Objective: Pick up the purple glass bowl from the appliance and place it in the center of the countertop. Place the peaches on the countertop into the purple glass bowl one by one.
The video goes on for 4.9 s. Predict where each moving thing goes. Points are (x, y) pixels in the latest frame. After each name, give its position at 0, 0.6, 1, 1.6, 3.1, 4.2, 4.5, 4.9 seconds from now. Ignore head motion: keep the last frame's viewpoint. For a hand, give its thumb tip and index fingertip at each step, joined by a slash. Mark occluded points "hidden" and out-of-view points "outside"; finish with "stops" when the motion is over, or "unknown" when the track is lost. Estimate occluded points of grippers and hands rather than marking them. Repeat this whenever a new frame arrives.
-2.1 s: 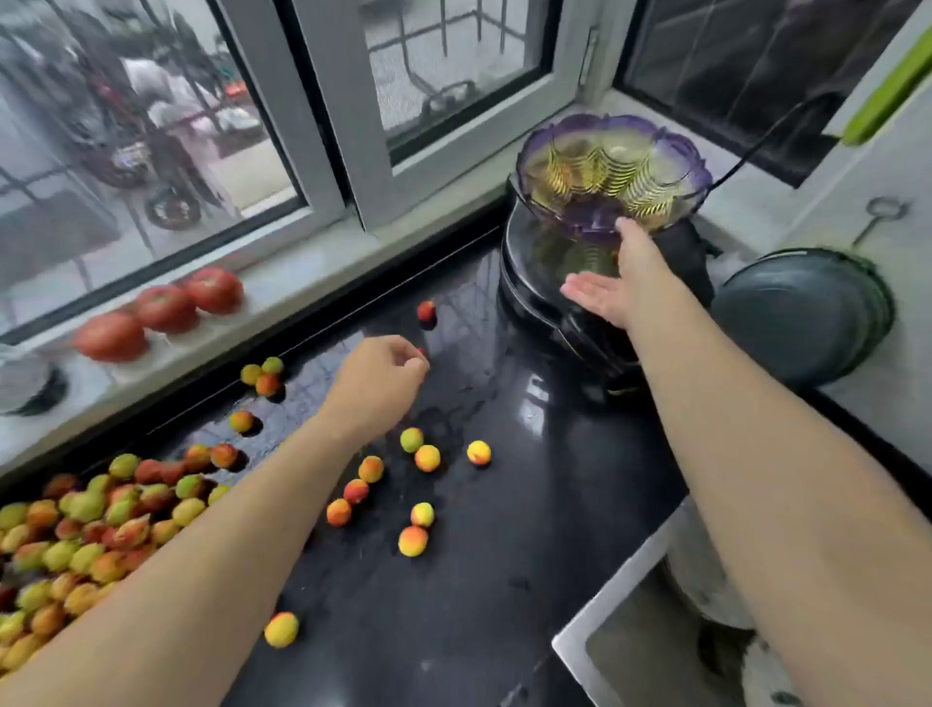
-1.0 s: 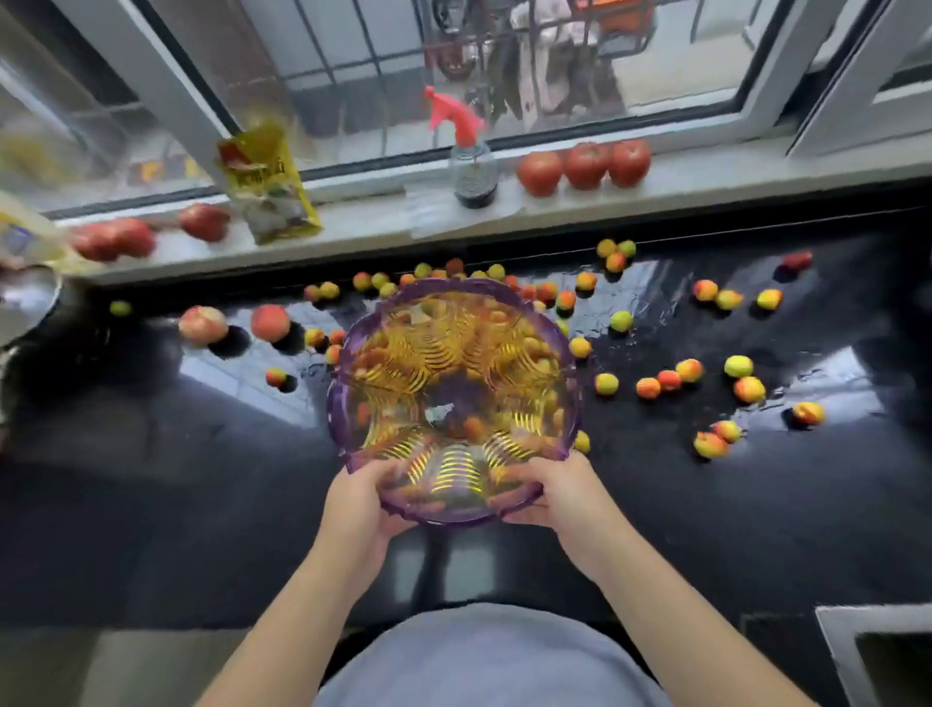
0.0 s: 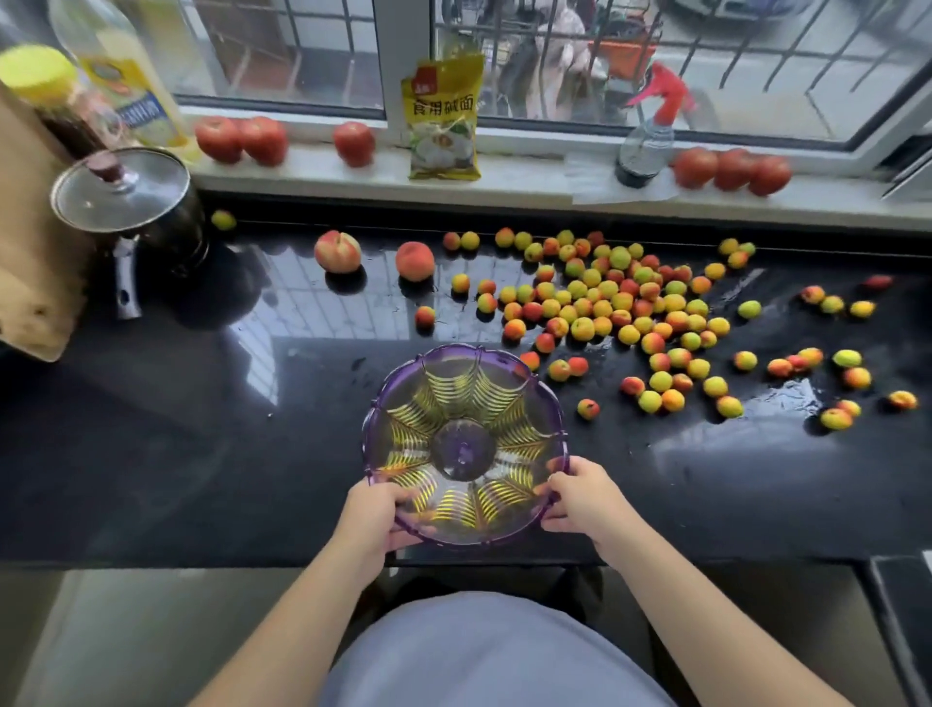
purple glass bowl: (465, 445) (479, 439) (479, 439) (479, 439) (310, 434) (266, 413) stops
large red-and-cream peach: (338, 251) (338, 251) (338, 251) (338, 251) (338, 251) (334, 257) (336, 247) (240, 369)
left hand: (407, 501)/(410, 486) (377, 441)/(387, 434) (363, 415)/(403, 408) (366, 394)/(388, 389) (222, 447)/(236, 414) (128, 412)/(132, 385) (141, 415)/(149, 379) (159, 419)/(156, 384)
right hand: (555, 480)/(542, 473) (615, 466)/(607, 468) (622, 478)/(619, 466) (579, 415)/(600, 394) (356, 434)/(361, 427) (304, 263)/(320, 219) (325, 284)/(327, 239) (229, 419)/(207, 367)

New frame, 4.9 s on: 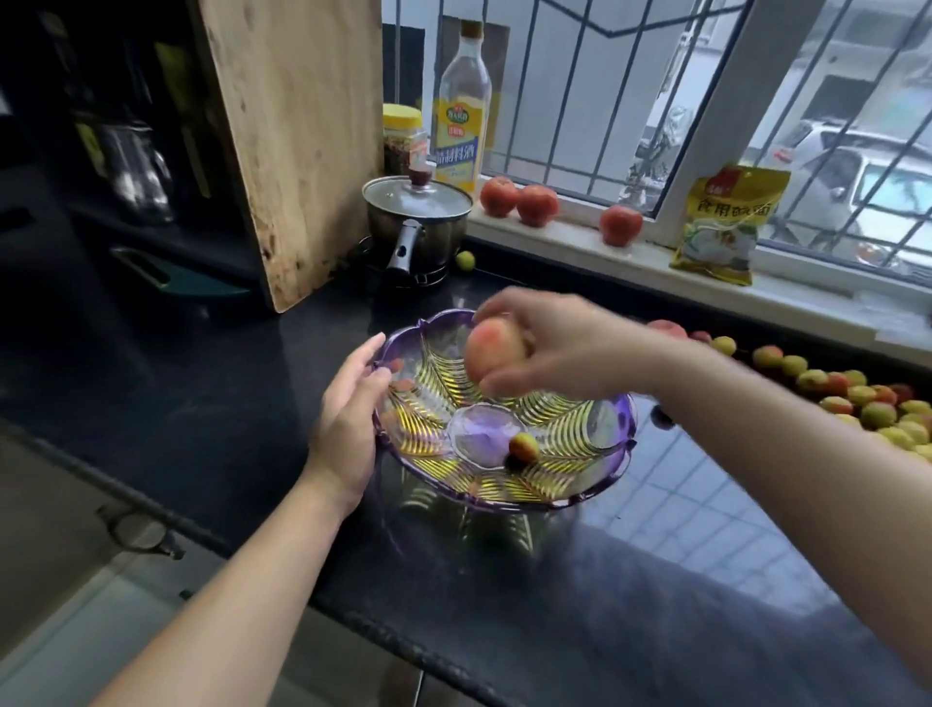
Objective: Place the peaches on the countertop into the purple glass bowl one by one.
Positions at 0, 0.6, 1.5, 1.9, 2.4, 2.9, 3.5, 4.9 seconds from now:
large red-and-cream peach: (495, 350) (469, 396) (482, 415) stops
pink-red peach: (666, 331) (666, 331) (646, 324) (538, 380) (529, 393) (561, 412) stops
left hand: (385, 369)/(390, 339) (402, 381)/(394, 333) (413, 374)/(411, 333) (406, 373)/(407, 334) (404, 372)/(406, 338) (375, 322)/(400, 332) (378, 310)/(400, 336) (510, 468)/(514, 420)
right hand: (481, 389)/(475, 324) (479, 355)/(489, 310) (628, 329)/(642, 313) (541, 412)/(520, 363) (514, 409)/(514, 368) (527, 278)/(513, 281) (488, 276)/(476, 261) (636, 498)/(671, 521)

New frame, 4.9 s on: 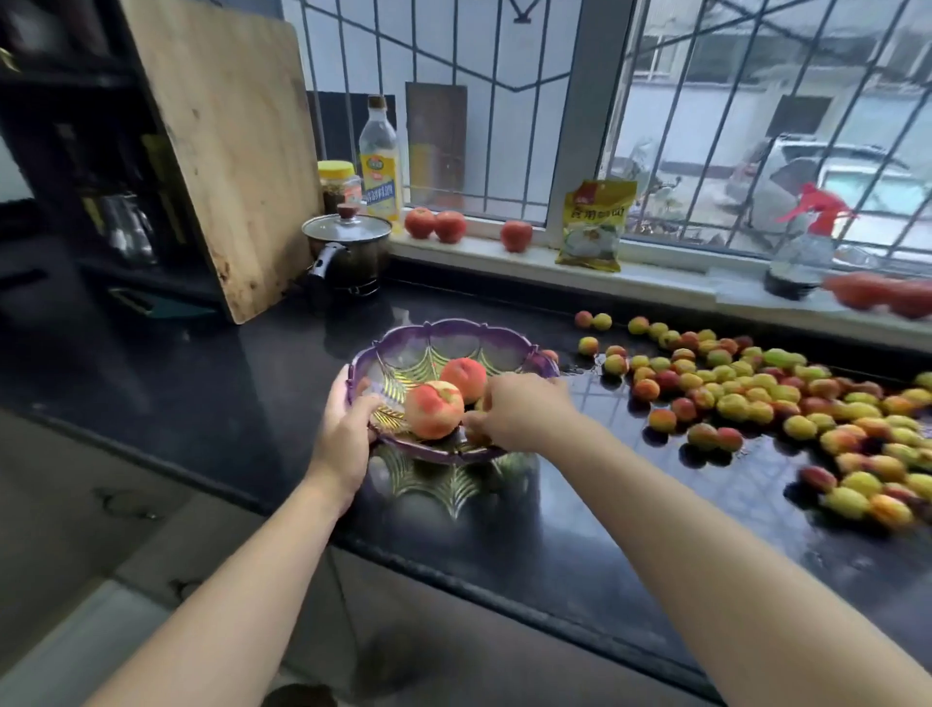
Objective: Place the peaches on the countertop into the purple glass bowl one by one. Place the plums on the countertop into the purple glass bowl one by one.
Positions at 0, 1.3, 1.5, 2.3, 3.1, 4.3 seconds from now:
red-orange plum: (548, 357) (553, 397) (540, 415) (551, 426) stops
red-and-yellow plum: (661, 420) (661, 420) (661, 420) (650, 417) (563, 400) (563, 400)
red-orange plum with dark spot: (645, 389) (645, 389) (645, 389) (645, 389) (645, 389) (568, 396)
left hand: (377, 394)/(379, 362) (384, 390)/(375, 370) (383, 391)/(376, 365) (395, 403)/(394, 367) (401, 387)/(398, 357) (398, 390)/(402, 359)
right hand: (467, 408)/(492, 422) (548, 401)/(548, 391) (549, 392)/(542, 381) (656, 413)/(664, 409) (637, 378)/(630, 366) (555, 392)/(557, 383)

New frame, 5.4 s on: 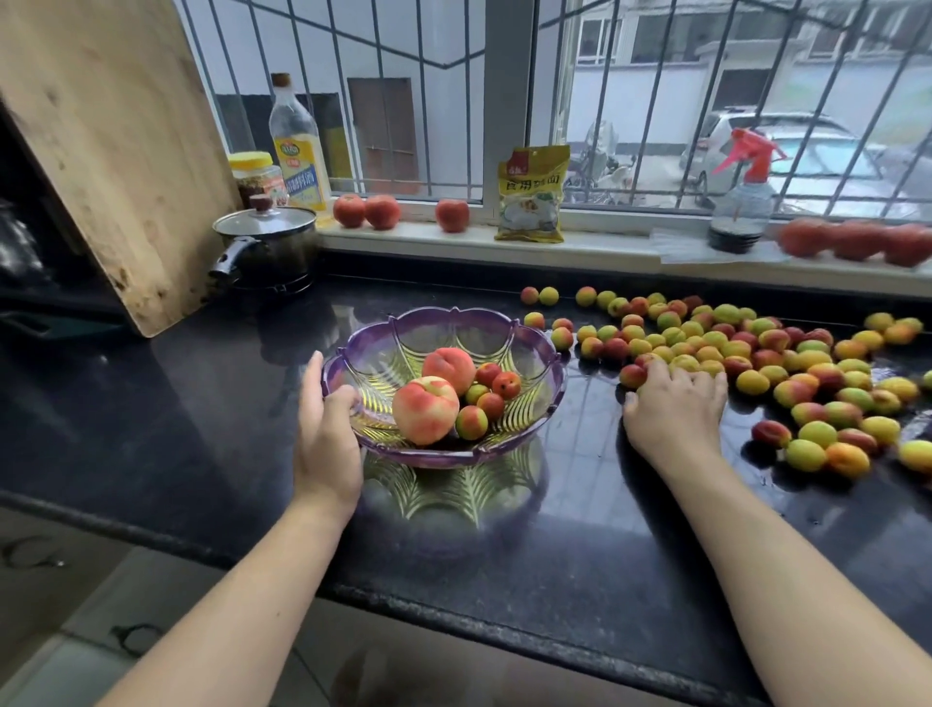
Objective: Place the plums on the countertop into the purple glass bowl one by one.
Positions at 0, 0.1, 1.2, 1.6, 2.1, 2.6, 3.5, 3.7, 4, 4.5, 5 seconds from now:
purple glass bowl: (444, 386) (444, 386) (444, 386) (444, 386) (444, 386) (444, 386) (444, 386) (444, 386) (444, 386) (438, 387) (375, 345)
yellow-green plum: hidden hidden hidden hidden (537, 380) (517, 401) stops
reddish plum: (529, 296) (529, 296) (529, 296) (529, 296) (529, 296) (529, 296) (513, 270) (509, 263) (527, 354) (442, 319) (442, 319)
left hand: (348, 383)/(319, 345) (355, 384)/(324, 344) (353, 394)/(329, 350) (353, 395)/(330, 350) (352, 394)/(328, 351) (354, 401)/(329, 350) (319, 313)/(360, 333) (328, 321)/(363, 335) (323, 318)/(354, 320) (352, 358)/(375, 317) (308, 347)/(301, 305)
right hand: (634, 392)/(655, 373) (635, 379)/(654, 375) (639, 396)/(655, 370) (659, 411)/(654, 397) (529, 382)/(530, 363) (560, 362)/(553, 351) (522, 292)/(526, 285) (503, 255)/(513, 262) (523, 360)/(524, 353) (553, 297)/(550, 305) (531, 284)/(527, 289)

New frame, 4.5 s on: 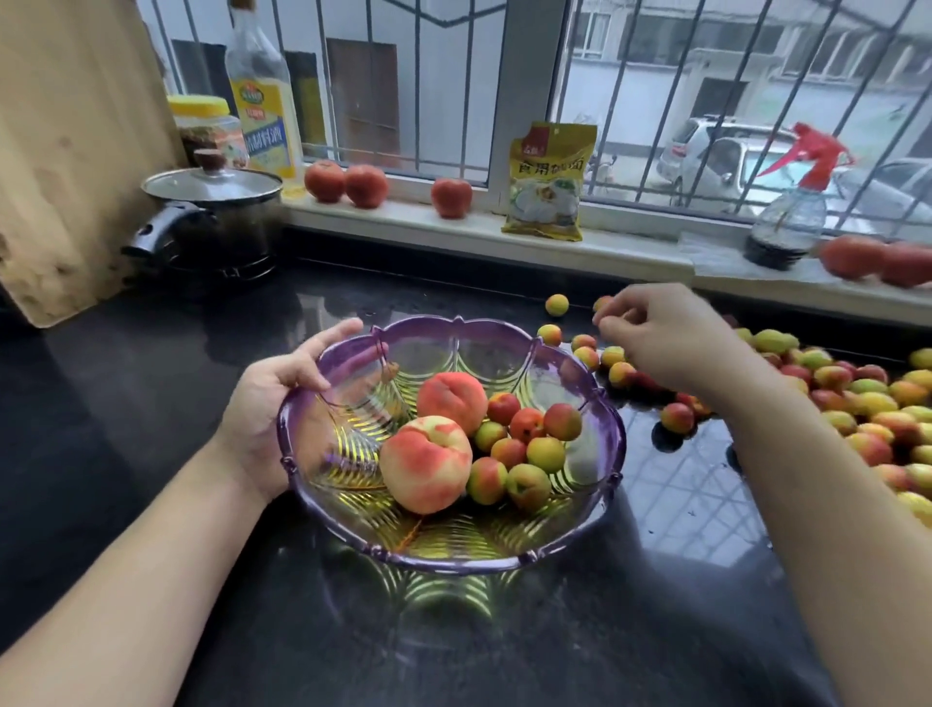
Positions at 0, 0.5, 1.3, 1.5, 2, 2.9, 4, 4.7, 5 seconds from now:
purple glass bowl: (451, 443) (362, 376) (370, 374) (370, 375) (372, 372) (372, 375) (432, 373) stops
yellow-and-red plum: (549, 335) (549, 335) (460, 283) (462, 323) (470, 323) stops
yellow plum: (556, 305) (556, 305) (556, 305) (556, 305) (556, 305) (491, 352) (530, 361) stops
yellow plum with red blush: (585, 359) (585, 359) (585, 359) (585, 359) (585, 359) hidden (584, 354) (546, 394) (525, 417)
left hand: (324, 384)/(357, 325) (262, 362)/(255, 302) (262, 330)/(291, 300) (262, 332)/(293, 299) (264, 330)/(294, 297) (259, 338)/(291, 303) (308, 355)/(331, 310) stops
right hand: (597, 316)/(590, 325) (556, 293)/(549, 298) (449, 289)/(454, 274) (451, 333)/(453, 318) (573, 304)/(558, 299) (466, 367)/(472, 357) (567, 359)/(582, 344) (497, 378)/(527, 383) (477, 403)/(539, 407)

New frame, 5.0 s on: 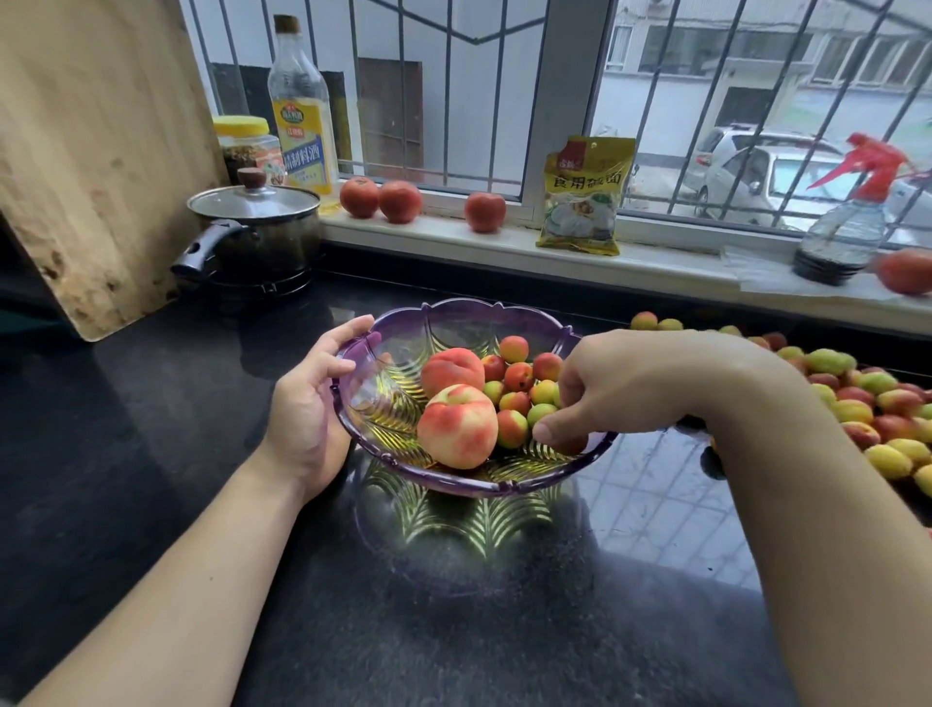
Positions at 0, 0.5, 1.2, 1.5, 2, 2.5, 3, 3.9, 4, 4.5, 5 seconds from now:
purple glass bowl: (473, 396) (489, 389) stops
yellow plum with red blush: (569, 440) (529, 438) stops
yellow-green plum with red patch: hidden (626, 364) (634, 286) (592, 400) (558, 424) stops
red-and-yellow plum: (644, 322) (644, 322) (644, 322) hidden hidden hidden (620, 318) (584, 401) stops
yellow-orange plum: hidden (660, 375) (660, 375) (660, 375) (660, 375) (660, 375) (660, 375) (660, 375) (660, 375) (626, 355) (588, 332)
left hand: (347, 366)/(369, 327) (371, 386)/(382, 324) (372, 371)/(381, 323) (375, 374)/(382, 323) (374, 373)/(381, 324) (377, 367)/(385, 322) (375, 369)/(385, 325) (380, 381)/(381, 324) stops
right hand: (525, 428)/(589, 432) (665, 330)/(654, 336) (631, 259)/(631, 284) (579, 406)/(599, 394) (632, 301)/(625, 313) (626, 340)/(632, 311) (615, 314)/(631, 310) (688, 317)/(673, 319) (682, 339)/(667, 331) (648, 385)/(638, 362) (585, 333)/(574, 312)

